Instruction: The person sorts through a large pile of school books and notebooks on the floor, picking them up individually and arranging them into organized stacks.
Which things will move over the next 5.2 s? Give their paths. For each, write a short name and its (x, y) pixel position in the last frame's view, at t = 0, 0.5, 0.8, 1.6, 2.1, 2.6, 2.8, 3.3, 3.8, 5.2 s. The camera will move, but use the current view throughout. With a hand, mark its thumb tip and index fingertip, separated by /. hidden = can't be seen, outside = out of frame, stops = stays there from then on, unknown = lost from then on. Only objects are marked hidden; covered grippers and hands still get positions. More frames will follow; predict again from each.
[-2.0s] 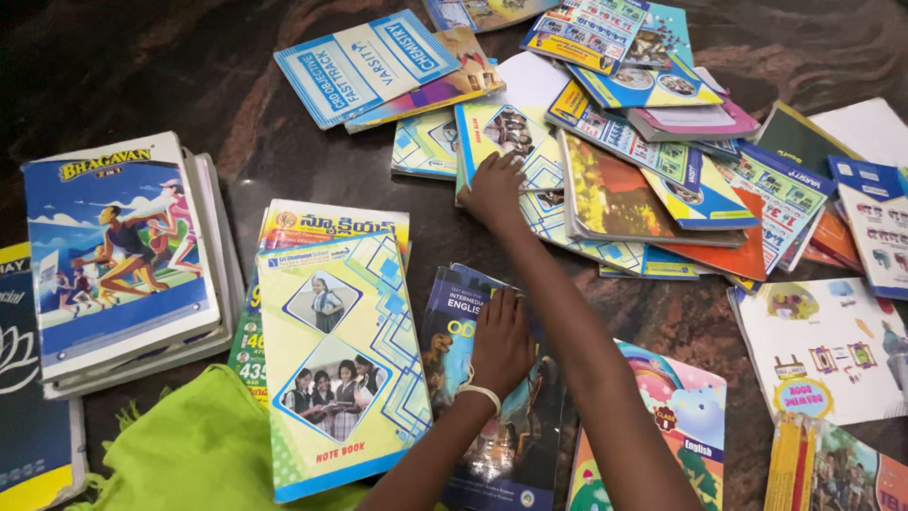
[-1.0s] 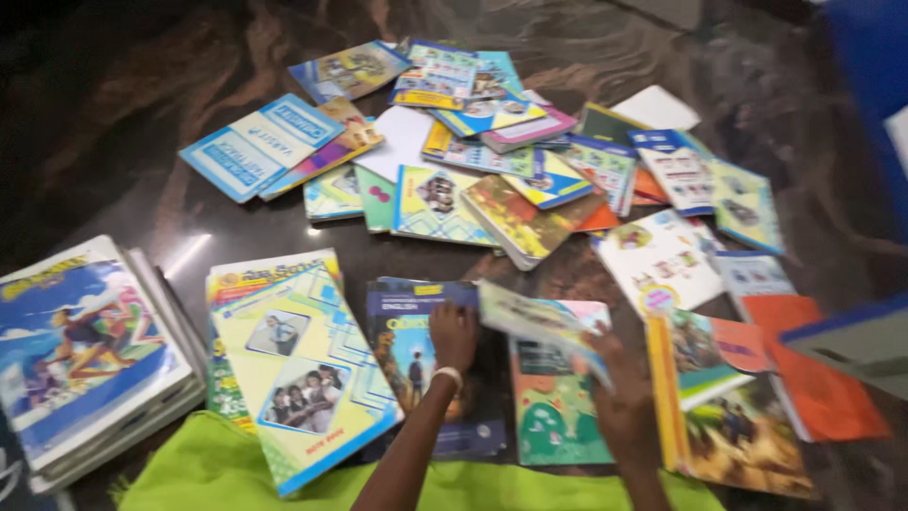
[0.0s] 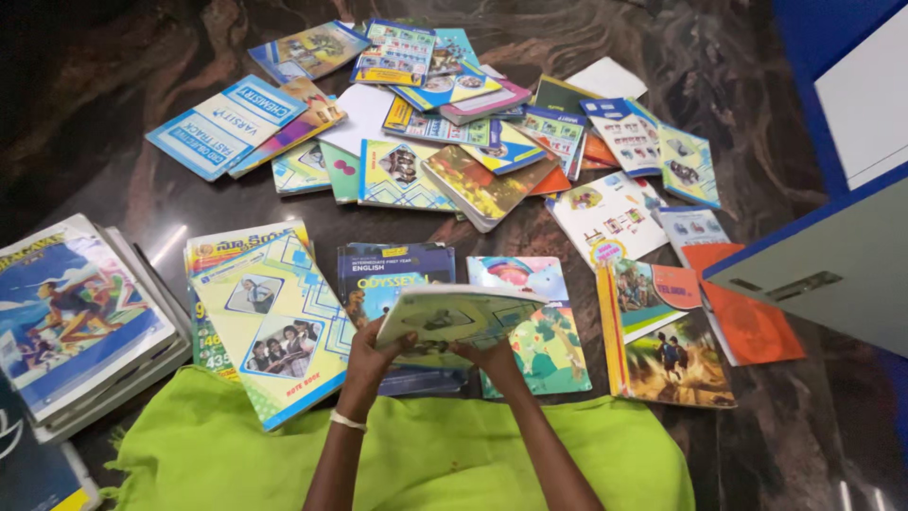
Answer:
yellow notebook with schoolgirl photos: (454, 324) (427, 306) (325, 317) (296, 310) (281, 312) (302, 317) (313, 323) (323, 322) (414, 319) (267, 310)
stack of yellow notebooks with schoolgirl photos: (277, 326) (277, 326) (277, 326) hidden hidden hidden hidden (292, 232) (424, 271) hidden
left hand: (413, 336)/(413, 323) (384, 322)/(382, 312) (288, 330)/(286, 325) (231, 331)/(219, 322) (227, 340)/(215, 321) (229, 339)/(225, 320) (240, 334)/(242, 325) (294, 312)/(283, 295) (370, 317)/(360, 303) (245, 329)/(259, 339)
right hand: (454, 345)/(468, 316) (439, 341)/(452, 319) (357, 328)/(366, 294) (312, 315)/(327, 273) (304, 315)/(329, 267) (318, 273)/(339, 283) (327, 280)/(346, 286) (351, 309)/(378, 293) (431, 325)/(472, 295) (304, 291)/(327, 286)

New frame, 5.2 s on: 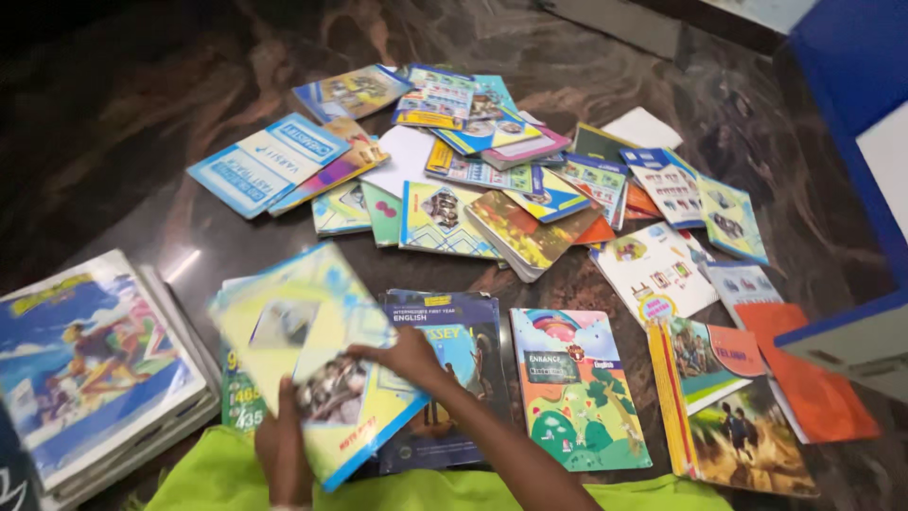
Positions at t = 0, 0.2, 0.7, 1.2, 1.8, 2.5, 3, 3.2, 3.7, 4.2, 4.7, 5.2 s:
yellow notebook with schoolgirl photos: (315, 362) (313, 373) (307, 374) (296, 388) (319, 360) (319, 360) (319, 360) hidden hidden hidden hidden hidden
yellow notebook with schoolgirl photos: (447, 217) (447, 217) (447, 217) (447, 217) (423, 220) (477, 456) (369, 388) (331, 365) (333, 360) (322, 358) (312, 362) (322, 364)
left hand: (292, 382)/(300, 392) (294, 408)/(296, 449) (293, 405)/(292, 448) (302, 405)/(294, 428) (282, 351)/(352, 354) (413, 434)/(429, 412) (325, 404)/(316, 400) (287, 399)/(254, 392) (311, 387)/(248, 375) (323, 385)/(250, 378) (278, 388)/(247, 367) (288, 389)/(258, 369)
right hand: (359, 344)/(377, 337) (347, 365)/(374, 359) (399, 292)/(421, 286) (444, 251)/(453, 227) (486, 262)/(462, 230) (551, 454)/(526, 437) (451, 397)/(445, 370) (404, 352)/(405, 328) (397, 350)/(405, 329) (382, 333)/(388, 329) (466, 281)/(461, 282) (559, 260)/(550, 265)

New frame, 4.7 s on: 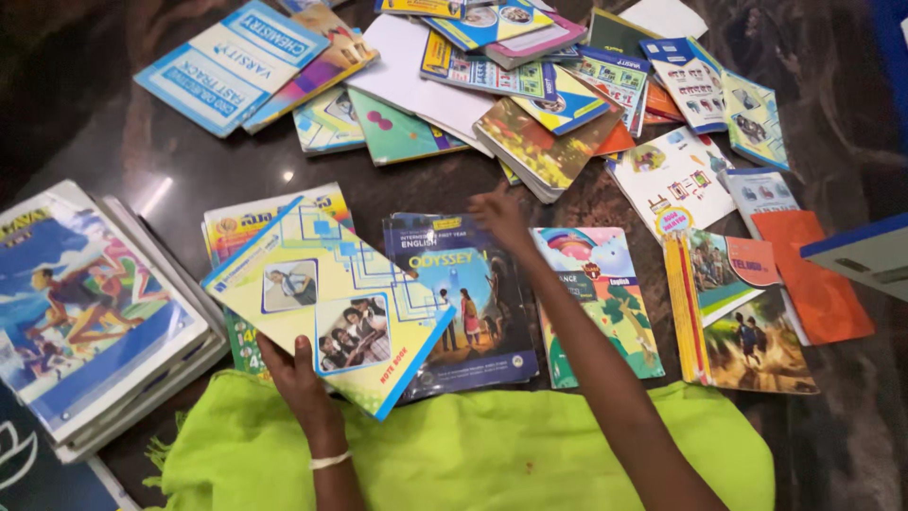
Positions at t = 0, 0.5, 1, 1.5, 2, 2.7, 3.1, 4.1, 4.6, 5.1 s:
yellow notebook with schoolgirl photos: (329, 305) (341, 304) (358, 297) (351, 292) (351, 281) stops
brown notebook with girl in red dress: (542, 148) (542, 148) (545, 125) (514, 186) (376, 304) (373, 319) (369, 320) (407, 337) (130, 336) (171, 254)
Bhagavan notebook bunch with runners cover: (74, 305) (74, 305) (74, 305) (74, 305) (84, 292) (102, 283) (89, 284) (34, 240) outside (88, 298)
left hand: (300, 337)/(262, 318) (310, 336)/(274, 317) (320, 325)/(268, 320) (306, 325)/(269, 319) (114, 417)/(107, 419) (136, 350)/(72, 375) (111, 349)/(80, 357) outside outside (67, 375)/(37, 372)
right hand: (479, 203)/(473, 204) (576, 171)/(564, 177) (544, 141)/(535, 130) (579, 210)/(562, 208) (469, 319)/(462, 297) (464, 327)/(457, 306) (460, 328)/(460, 297) (507, 346)/(495, 315) (242, 331)/(233, 300) (223, 330)/(214, 302)

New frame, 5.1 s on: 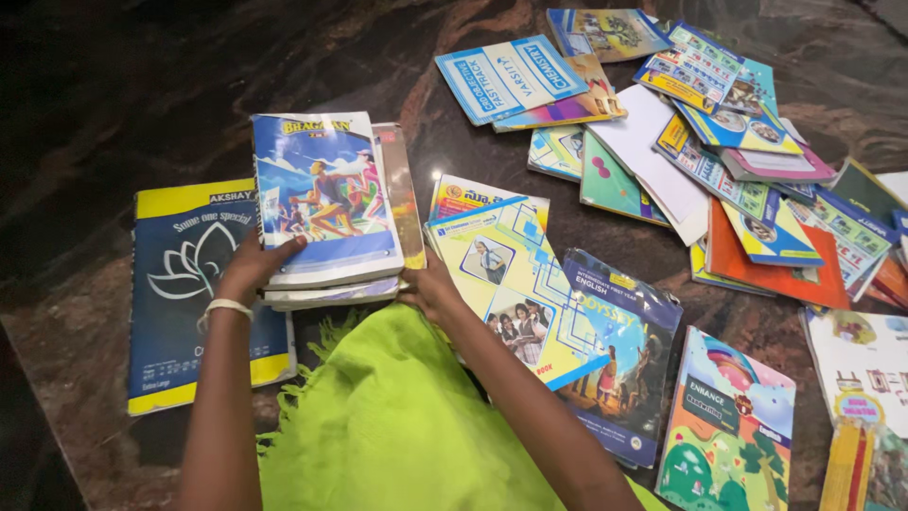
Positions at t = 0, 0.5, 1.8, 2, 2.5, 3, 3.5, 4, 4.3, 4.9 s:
brown notebook with girl in red dress: (402, 199) (401, 184) (386, 180) (385, 177) (395, 170) (400, 170) (425, 214) stops
Bhagavan notebook bunch with runners cover: (325, 199) (334, 201) (308, 194) (308, 196) (319, 191) (327, 194) (381, 236) (435, 248) stops
left hand: (303, 243)/(282, 231) (310, 253)/(275, 236) (259, 264)/(254, 253) (262, 267)/(256, 256) (269, 264)/(263, 254) (270, 270)/(264, 259) (412, 264)/(391, 248) (659, 389)/(652, 347) (660, 398)/(650, 350) (660, 416)/(654, 350)
right hand: (401, 273)/(404, 249) (381, 252)/(407, 229) (366, 279)/(365, 241) (366, 242)/(389, 217) (356, 260)/(396, 218) (357, 264)/(401, 222) (669, 403)/(697, 385) (668, 448)/(713, 432) (662, 446)/(705, 432) (662, 441)/(706, 430)

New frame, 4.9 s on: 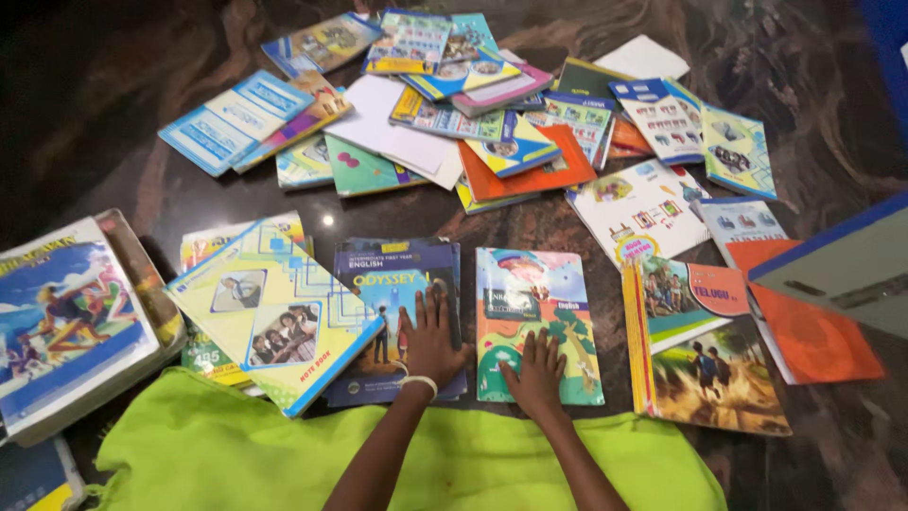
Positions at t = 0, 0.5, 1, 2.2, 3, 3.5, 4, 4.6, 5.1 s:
right hand: (500, 364)/(532, 334) (453, 283)/(464, 273) (441, 276)/(452, 279) (428, 281)/(448, 258) (438, 261)/(444, 241) (433, 297)/(457, 278) (443, 313)/(466, 330) (454, 418)/(463, 380) (456, 406)/(468, 392)

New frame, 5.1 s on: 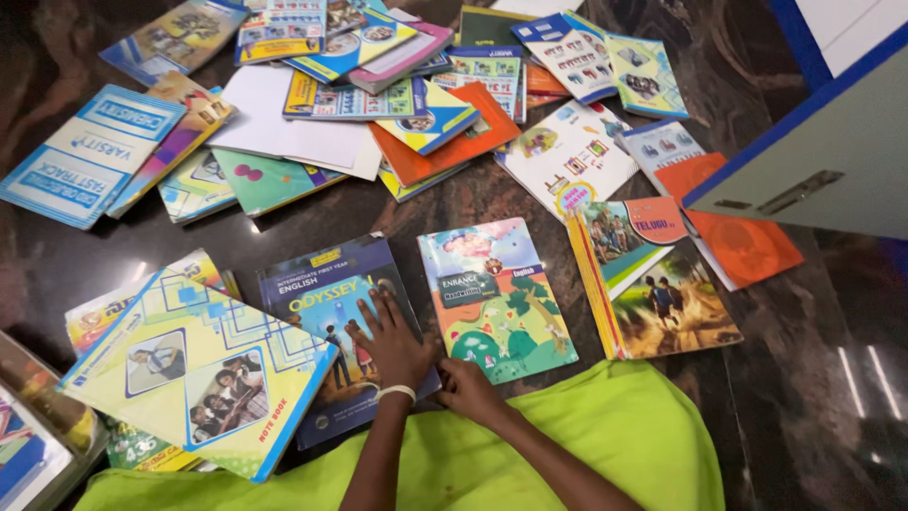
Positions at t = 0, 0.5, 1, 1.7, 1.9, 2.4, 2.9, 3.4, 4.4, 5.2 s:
blue and yellow notebook with round photos: (428, 118) (428, 118) (430, 117) (469, 339) (395, 350) (213, 348) (188, 359) (198, 360) (203, 363) (224, 357)
left hand: (435, 326)/(382, 291) (431, 329)/(382, 295) (425, 318)/(376, 286) (432, 329)/(432, 315) (354, 369)/(349, 341) (156, 410)/(111, 410) (176, 383)/(93, 406) (147, 394)/(99, 407) (150, 414)/(94, 413) (174, 408)/(112, 402)
right hand: (433, 399)/(442, 382) (445, 211)/(448, 200) (427, 154)/(421, 146) (454, 457)/(439, 422) (423, 451)/(440, 381) (259, 294)/(277, 280) (235, 316)/(263, 302) (257, 311)/(268, 310) (280, 312)/(288, 290) (424, 177)/(419, 181)

